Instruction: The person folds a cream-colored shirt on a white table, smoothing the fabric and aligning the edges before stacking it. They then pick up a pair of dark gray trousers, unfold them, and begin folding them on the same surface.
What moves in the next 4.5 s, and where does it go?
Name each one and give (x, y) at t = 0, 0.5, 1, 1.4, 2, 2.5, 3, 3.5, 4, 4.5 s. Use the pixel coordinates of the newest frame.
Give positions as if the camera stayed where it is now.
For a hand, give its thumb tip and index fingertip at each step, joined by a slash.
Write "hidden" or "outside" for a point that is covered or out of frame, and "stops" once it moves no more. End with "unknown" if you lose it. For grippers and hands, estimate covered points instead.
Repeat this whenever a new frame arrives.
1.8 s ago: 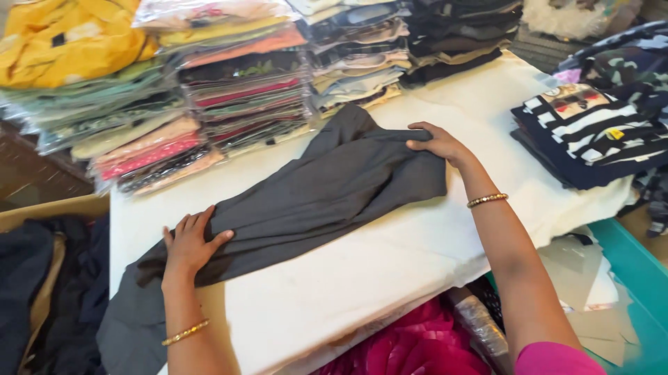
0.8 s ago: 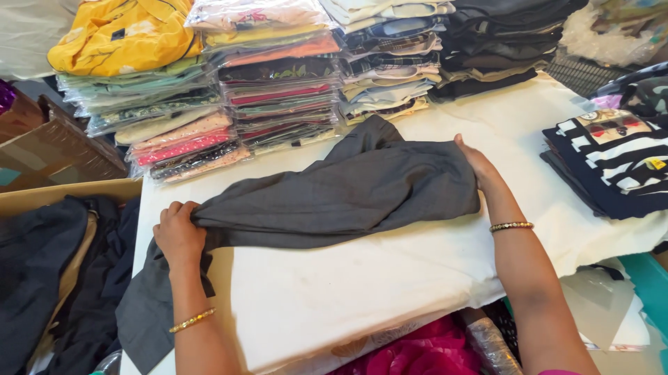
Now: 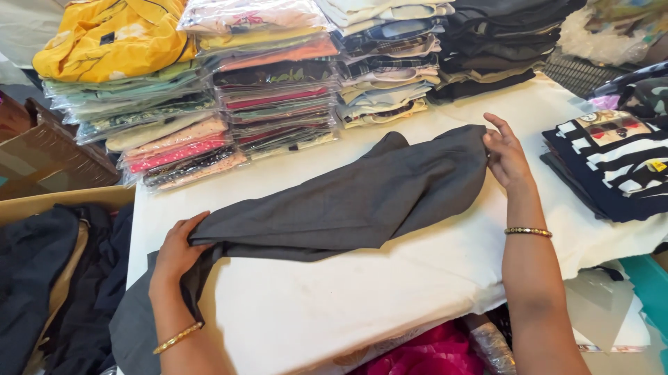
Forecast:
dark gray trousers: (324, 211) (326, 208) (333, 191) (341, 168) (361, 173) (365, 176) (364, 201) (380, 183) stops
left hand: (212, 245)/(208, 212) (209, 221)/(206, 217) (160, 201)/(160, 203) (52, 216)/(67, 213) (262, 185)/(248, 154) (236, 237)/(247, 217) (219, 272)/(221, 250) (363, 255)/(366, 214) (396, 245)/(406, 209) (461, 147)/(459, 126)
right hand: (488, 132)/(487, 114) (500, 165)/(501, 114) (493, 133)/(497, 117) (600, 46)/(625, 37) (484, 88)/(493, 71) (503, 181)/(521, 139) (531, 201)/(531, 179) (470, 205)/(466, 170) (508, 198)/(495, 160) (505, 188)/(499, 173)

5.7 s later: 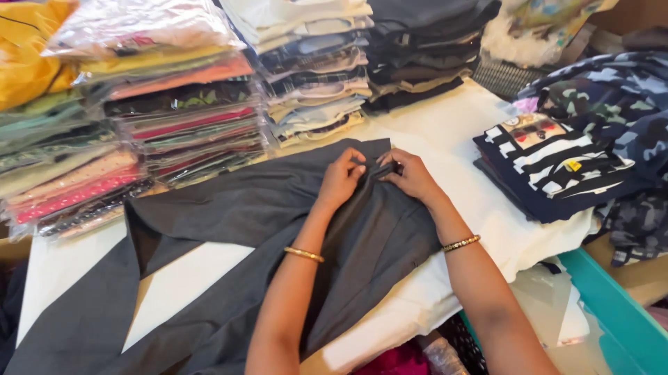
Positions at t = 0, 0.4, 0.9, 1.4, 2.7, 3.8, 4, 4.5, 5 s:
dark gray trousers: (266, 234) (275, 231) (292, 249) (263, 252) (253, 252) (259, 249) (258, 248) (242, 249) (264, 235)
left hand: (365, 168)/(361, 161) (376, 186)/(368, 174) (345, 191)/(341, 166) (166, 254)/(160, 244) (154, 254)/(153, 245) (229, 247)/(223, 244) (203, 237)/(199, 239) (333, 181)/(335, 177) (390, 159)/(389, 156)
right hand: (383, 178)/(384, 166) (385, 181)/(383, 163) (394, 167)/(401, 156) (412, 149)/(421, 140) (408, 156)/(413, 139) (411, 158)/(418, 149) (418, 155)/(425, 146) (419, 193)/(414, 181) (419, 180)/(419, 170)

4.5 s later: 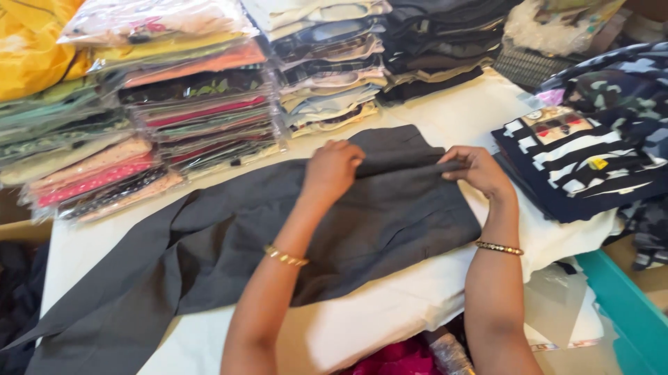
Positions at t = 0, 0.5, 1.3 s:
dark gray trousers: (266, 229) (281, 218) (287, 222)
left hand: (357, 162)/(359, 158) (416, 140)/(415, 137) (163, 232)/(166, 213)
right hand: (446, 176)/(440, 164) (446, 162)/(447, 152) (446, 130)/(454, 130)

